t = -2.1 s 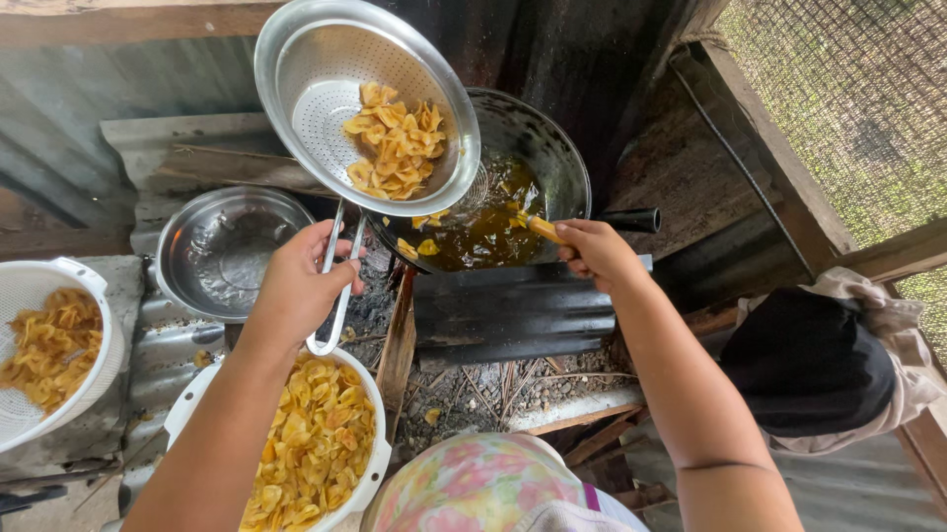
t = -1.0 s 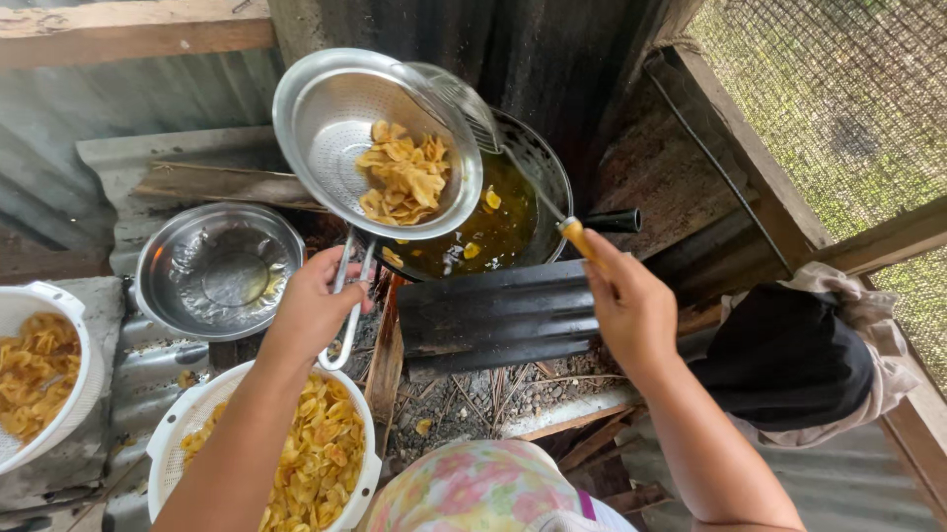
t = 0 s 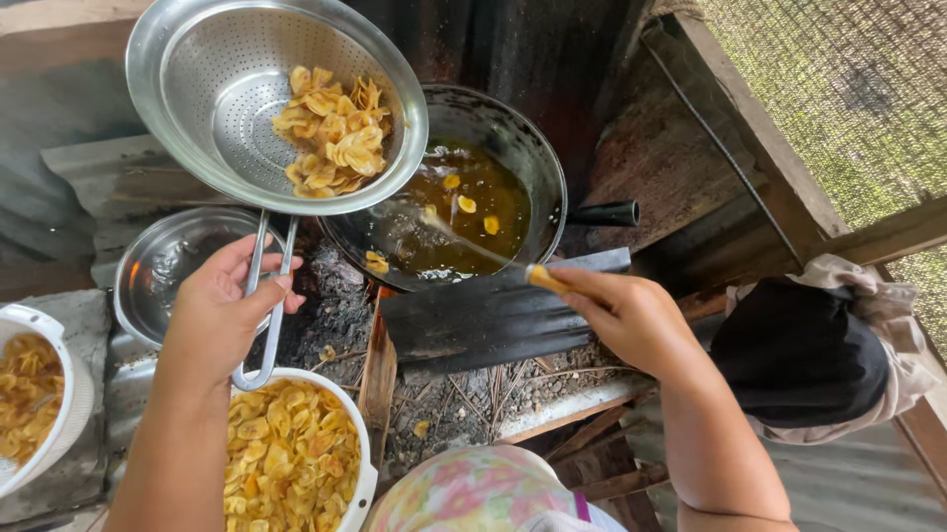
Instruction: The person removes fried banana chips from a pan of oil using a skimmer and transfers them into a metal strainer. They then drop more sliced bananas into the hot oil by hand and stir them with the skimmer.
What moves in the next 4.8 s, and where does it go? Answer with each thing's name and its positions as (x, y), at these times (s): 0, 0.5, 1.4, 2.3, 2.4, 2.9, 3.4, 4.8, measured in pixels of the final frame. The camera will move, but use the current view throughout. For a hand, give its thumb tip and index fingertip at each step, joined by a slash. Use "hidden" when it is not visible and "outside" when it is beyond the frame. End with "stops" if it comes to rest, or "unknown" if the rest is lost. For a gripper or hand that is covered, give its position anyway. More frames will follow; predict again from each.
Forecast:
metal strainer with handle: (277, 103) (278, 102) (284, 120) (297, 124) (299, 123) (300, 133) (347, 143) (305, 121)
wire skimmer with wooden handle: (422, 225) (415, 241) (412, 242) (452, 201) (445, 213) (478, 177) (421, 97) (454, 157)
batch of fried banana chips: (334, 133) (333, 133) (336, 147) (348, 150) (351, 147) (344, 164) (380, 173) (349, 152)
left hand: (284, 282)/(277, 242) (287, 278)/(280, 240) (289, 292)/(282, 251) (298, 299)/(293, 257) (301, 295)/(296, 256) (302, 311)/(295, 265) (339, 306)/(338, 266) (307, 295)/(301, 254)
right hand: (566, 293)/(557, 261) (569, 311)/(557, 278) (554, 317)/(538, 287) (550, 265)/(550, 253) (527, 267)/(521, 259) (600, 248)/(589, 237) (541, 259)/(544, 220) (538, 214)/(541, 199)

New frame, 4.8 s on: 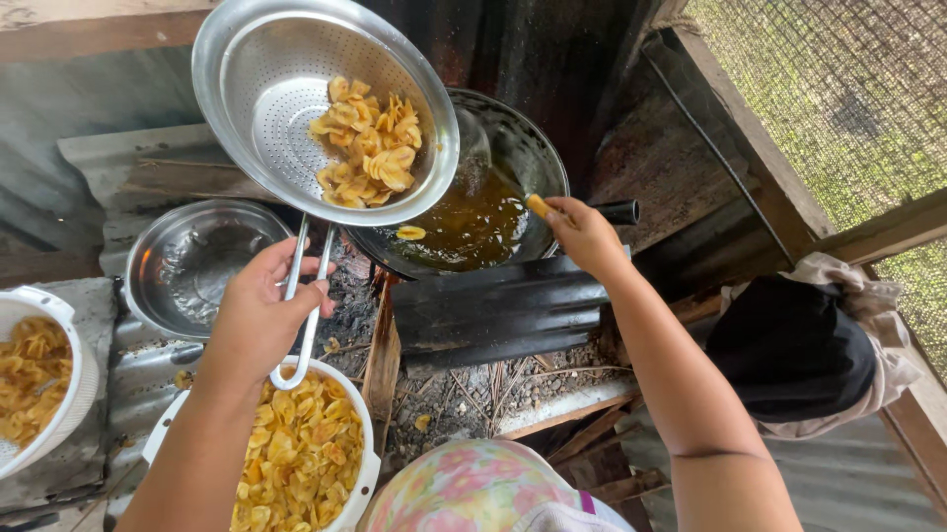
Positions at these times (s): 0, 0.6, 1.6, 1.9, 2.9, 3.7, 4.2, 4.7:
metal strainer with handle: (326, 112) (327, 115) (345, 136) (335, 132) (339, 142) (344, 136) (384, 137) (402, 133)
wire skimmer with wooden handle: (466, 152) (465, 199) (456, 132) (541, 143) (453, 82) (526, 79) (553, 83) (568, 85)
batch of fried banana chips: (367, 143) (369, 145) (381, 167) (375, 163) (377, 171) (376, 167) (414, 166) (429, 156)
left hand: (323, 284)/(317, 244) (322, 287)/(316, 245) (332, 303)/(330, 266) (328, 301)/(326, 260) (329, 307)/(322, 265) (331, 311)/(326, 268) (362, 306)/(363, 269) (405, 295)/(387, 251)
right hand: (548, 210)/(550, 195) (573, 254)/(566, 244) (575, 272)/(576, 234) (611, 244)/(617, 218) (584, 261)/(590, 225) (606, 302)/(609, 271) (603, 316)/(597, 287) (624, 311)/(632, 283)

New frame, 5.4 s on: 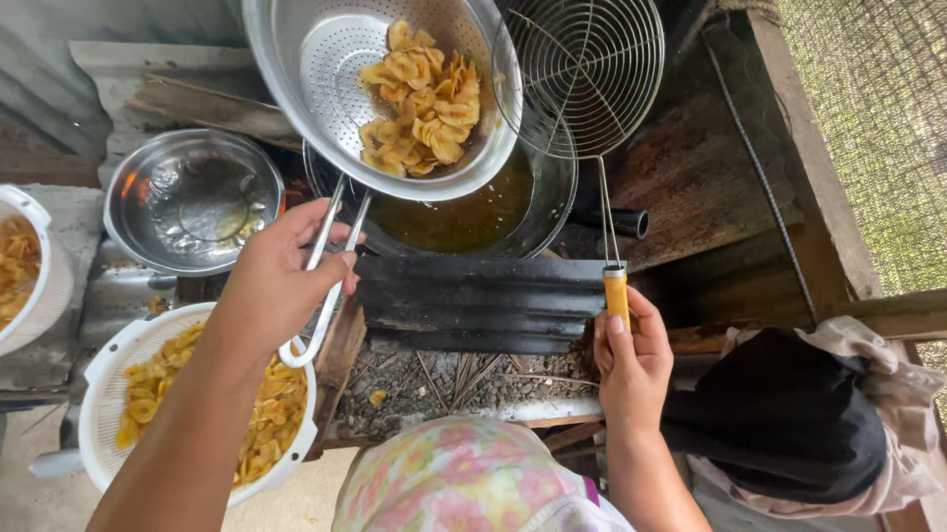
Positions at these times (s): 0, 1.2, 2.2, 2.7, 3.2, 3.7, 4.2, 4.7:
metal strainer with handle: (382, 81) (160, 182) (173, 189) stops
wire skimmer with wooden handle: (579, 74) (515, 122) (497, 138) (501, 141) (507, 143) (493, 150) (507, 139) (460, 175)
batch of fried banana chips: (420, 102) (203, 207) (222, 204) stops
handful of banana slices: hidden hidden hidden (236, 388) (229, 386) (167, 375) (384, 155) (410, 172)
left hand: (346, 261)/(345, 212) (98, 312)/(101, 281) (273, 388)/(230, 330) (276, 428)/(275, 359) (245, 417)/(250, 387) (183, 382)/(185, 356) (417, 167)/(413, 129) (392, 118)/(391, 129)
right hand: (615, 318)/(620, 290) (572, 347)/(582, 317) (550, 338)/(559, 310) (557, 337)/(566, 311) (558, 340)/(566, 315) (548, 338)/(556, 311) (550, 326)/(562, 302) (525, 291)/(535, 270)

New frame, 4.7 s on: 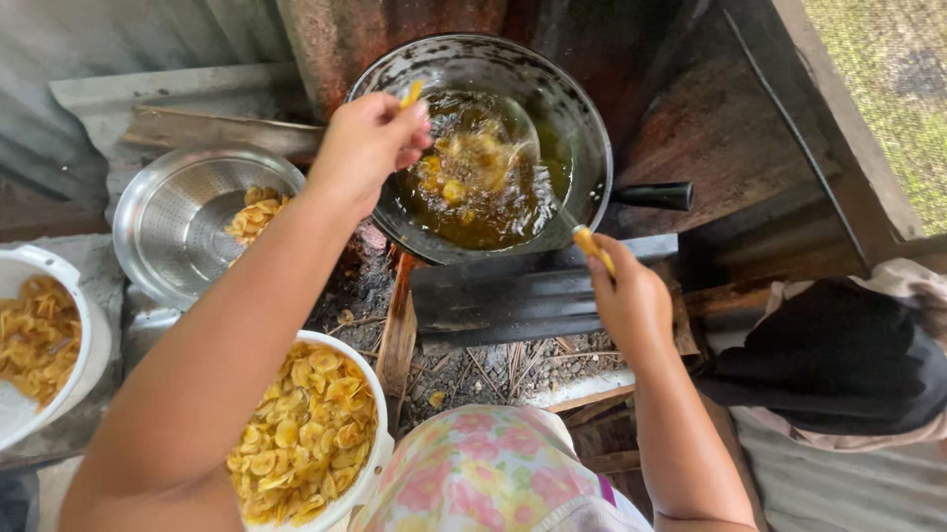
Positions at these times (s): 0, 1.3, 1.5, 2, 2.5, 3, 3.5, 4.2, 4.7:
wire skimmer with wooden handle: (500, 151) (500, 124) (502, 140) (493, 156) (492, 119) (505, 127) (521, 120) (458, 143) (473, 152)
handful of banana slices: hidden hidden hidden (322, 400) (313, 417) (259, 308) (458, 151) hidden hidden
left hand: (426, 103)/(424, 115) (311, 351)/(276, 337) (354, 384)/(316, 353) (365, 428)/(341, 377) (326, 428)/(322, 404) (274, 296)/(274, 273) (454, 97)/(433, 80) (280, 369)/(279, 354) (337, 432)/(278, 403)
right hand: (588, 261)/(593, 236) (612, 245)/(619, 221) (611, 251)/(616, 227) (582, 256)/(584, 230) (594, 252)/(601, 228) (607, 258)/(611, 234) (607, 257)/(613, 232) (563, 250)/(568, 221) (583, 260)/(582, 229)

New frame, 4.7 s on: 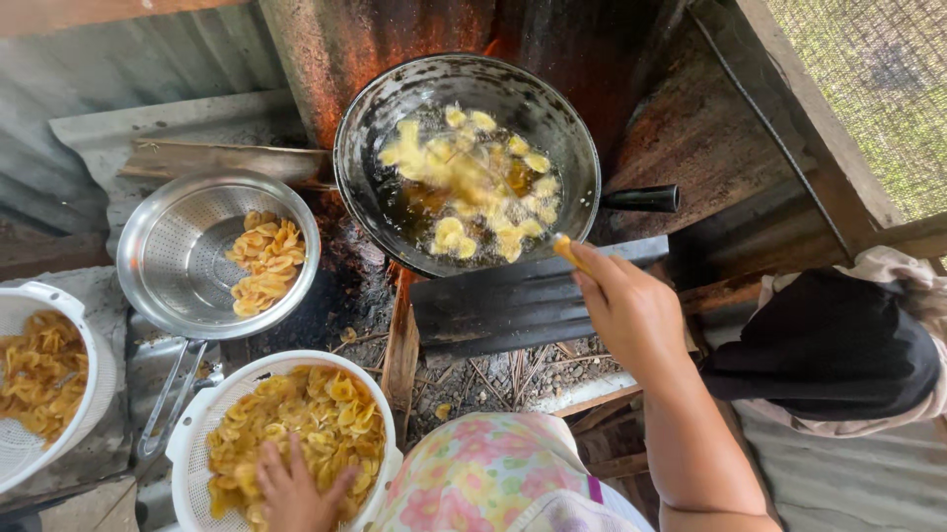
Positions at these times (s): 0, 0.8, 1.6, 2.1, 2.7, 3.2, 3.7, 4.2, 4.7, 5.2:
wire skimmer with wooden handle: (466, 174) (484, 141) (489, 126) (495, 176) (509, 170) (508, 153) (487, 166) (529, 203) (492, 139) (468, 178)
handful of banana slices: hidden (279, 457) (350, 209) (428, 156) (432, 135) (451, 161) hidden hidden hidden hidden
left hand: (346, 455)/(286, 429) (300, 458)/(297, 437) (360, 197)/(349, 168) (425, 95)/(419, 98) (449, 159)/(419, 113) (452, 170)/(449, 128) (552, 269)/(551, 237) (632, 335)/(633, 302) (616, 281)/(589, 237) (574, 269)/(550, 242)
right hand: (579, 273)/(576, 242) (576, 252)/(580, 224) (582, 249)/(591, 219) (573, 272)/(575, 247) (598, 235)/(601, 207) (602, 209)/(602, 183) (599, 239)/(593, 213) (672, 268)/(656, 240) (599, 220)/(594, 192) (595, 248)/(583, 221)

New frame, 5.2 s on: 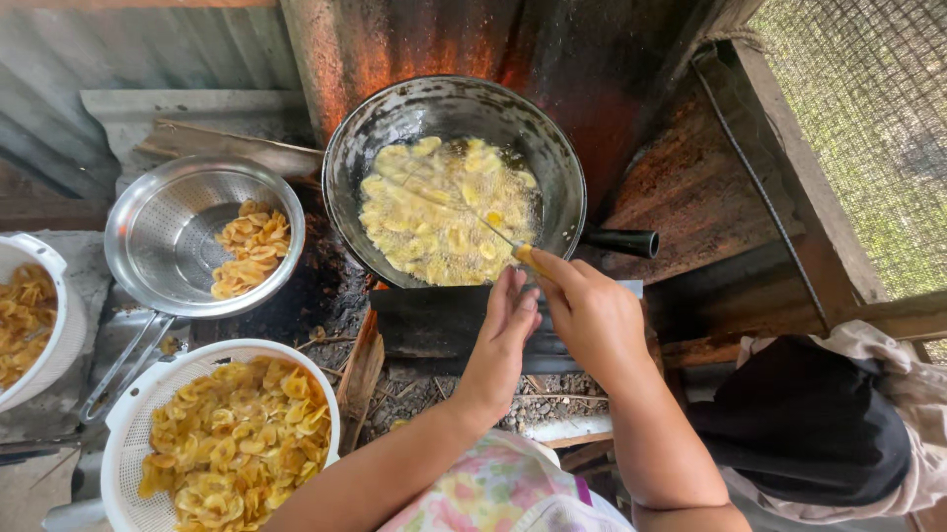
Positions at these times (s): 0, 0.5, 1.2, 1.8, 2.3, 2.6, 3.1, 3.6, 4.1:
wire skimmer with wooden handle: (429, 195) (478, 158) (439, 181) (478, 218) (448, 175) (454, 174) (451, 196) (524, 145) (460, 181)
left hand: (525, 301)/(512, 272) (534, 302)/(522, 274) (520, 294)/(511, 271) (538, 314)/(541, 290) (532, 299)/(529, 277) (525, 276)/(522, 252) (545, 311)/(548, 280) (553, 318)/(553, 297) (528, 300)/(528, 275)
right hand: (546, 283)/(538, 254) (563, 260)/(560, 232) (534, 265)/(527, 236) (555, 308)/(552, 280) (552, 276)/(554, 250) (536, 248)/(533, 221) (560, 310)/(549, 273) (593, 261)/(599, 235) (552, 262)/(547, 235)

